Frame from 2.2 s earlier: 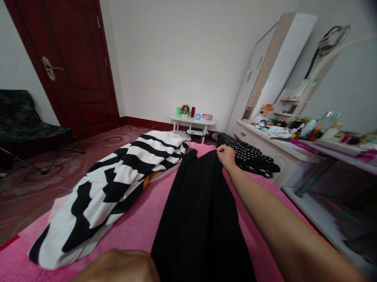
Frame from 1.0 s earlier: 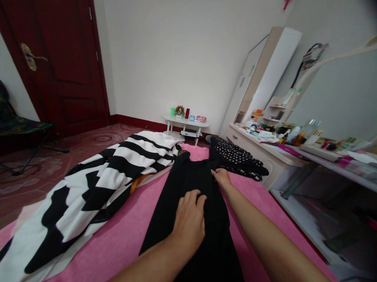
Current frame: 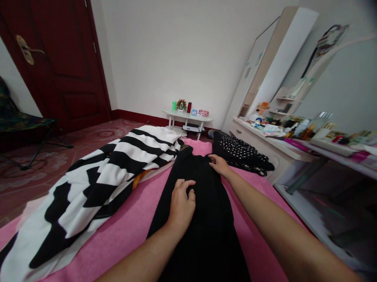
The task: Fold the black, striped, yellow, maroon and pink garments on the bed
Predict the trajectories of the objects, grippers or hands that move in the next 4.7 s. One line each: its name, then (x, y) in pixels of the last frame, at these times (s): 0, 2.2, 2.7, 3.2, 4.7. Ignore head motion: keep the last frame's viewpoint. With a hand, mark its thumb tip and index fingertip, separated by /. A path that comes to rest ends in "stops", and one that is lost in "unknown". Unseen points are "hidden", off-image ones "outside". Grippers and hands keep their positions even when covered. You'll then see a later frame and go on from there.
black top with gold-patterned collar: (205, 211) outside outside (194, 281) (205, 225)
left hand: (190, 190)/(196, 183) (235, 214)/(223, 227) (229, 203)/(225, 218) (217, 244)/(222, 218) (180, 189)/(180, 180)
right hand: (209, 164)/(208, 157) outside unknown

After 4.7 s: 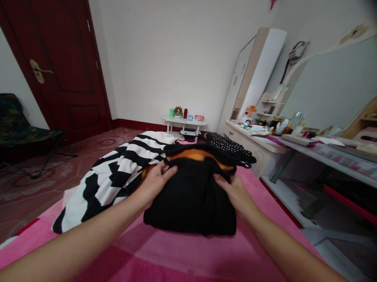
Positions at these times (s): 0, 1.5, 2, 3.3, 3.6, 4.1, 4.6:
black top with gold-patterned collar: (193, 192) (192, 185) (189, 185) (190, 186) (190, 189) (196, 188) (188, 184)
left hand: (175, 168)/(176, 166) (178, 161)/(175, 159) (168, 171)/(168, 162) (166, 191)/(157, 191) (167, 198)/(158, 196) (189, 210)/(193, 193) (195, 192)/(197, 180)
right hand: (213, 170)/(210, 164) (210, 167)/(211, 164) (214, 178)/(218, 168) (231, 205)/(228, 205) (228, 211)/(230, 215) (214, 210)/(211, 205) (192, 201)/(192, 181)

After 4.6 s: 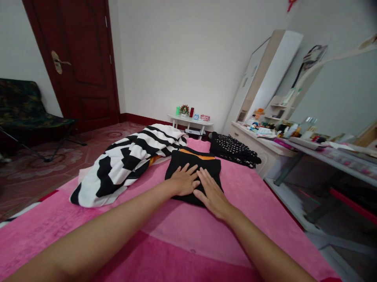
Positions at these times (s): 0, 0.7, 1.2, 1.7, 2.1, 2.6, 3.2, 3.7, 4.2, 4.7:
black top with gold-patterned collar: (194, 174) (196, 182) (197, 182) (215, 150) (208, 180) (206, 177) stops
left hand: (200, 183)/(203, 173) (186, 155)/(181, 150) (190, 159)/(183, 154) (193, 148)/(196, 135) (183, 163)/(194, 164) (206, 181)/(207, 169) (186, 164)/(180, 172) (182, 169)/(179, 165) (185, 173)/(183, 170) (184, 175)/(185, 170)
right hand: (198, 190)/(199, 172) (209, 162)/(220, 157) (208, 169)/(209, 166) (235, 162)/(228, 150) (241, 177)/(229, 170) (208, 178)/(209, 170) (203, 180)/(205, 170) (193, 188)/(192, 174) (201, 182)/(196, 171) (199, 173)/(199, 168)

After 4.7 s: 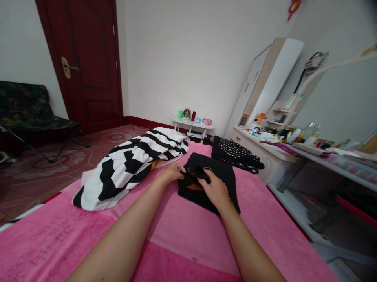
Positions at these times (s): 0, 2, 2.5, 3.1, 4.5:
black top with gold-patterned collar: (209, 180) (212, 192) (215, 193) (234, 198) (241, 143)
left hand: (185, 179)/(186, 173) (198, 178)/(187, 164) (210, 174)/(213, 167) (189, 167)/(190, 164) (196, 174)/(199, 171)
right hand: (201, 177)/(201, 172) (227, 181)/(234, 176) (205, 178)/(216, 172) (229, 190)/(223, 182) (226, 140)/(224, 135)

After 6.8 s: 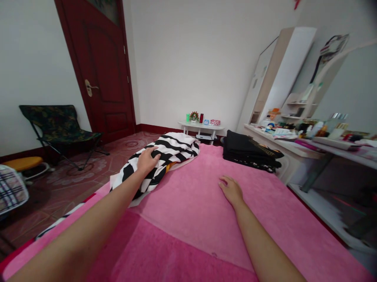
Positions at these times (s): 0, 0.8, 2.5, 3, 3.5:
black and white striped sweater: (158, 159) (210, 181) (217, 171) (211, 171) (206, 172)
left hand: (160, 154)/(158, 148) (239, 178)/(236, 165) (214, 172)/(216, 165) unknown
right hand: (221, 183)/(220, 178) (265, 178)/(249, 174) (235, 160)/(232, 161) (239, 160)/(240, 157) (225, 180)/(232, 168)

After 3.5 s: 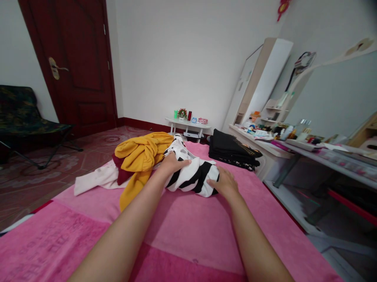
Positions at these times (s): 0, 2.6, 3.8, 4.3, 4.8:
black and white striped sweater: (191, 171) (203, 210) (201, 173) (203, 176) (206, 181)
right hand: (210, 180)/(217, 167) (233, 190)/(231, 181) (275, 160)/(269, 157) (238, 225)/(214, 195) (252, 151)/(256, 136)

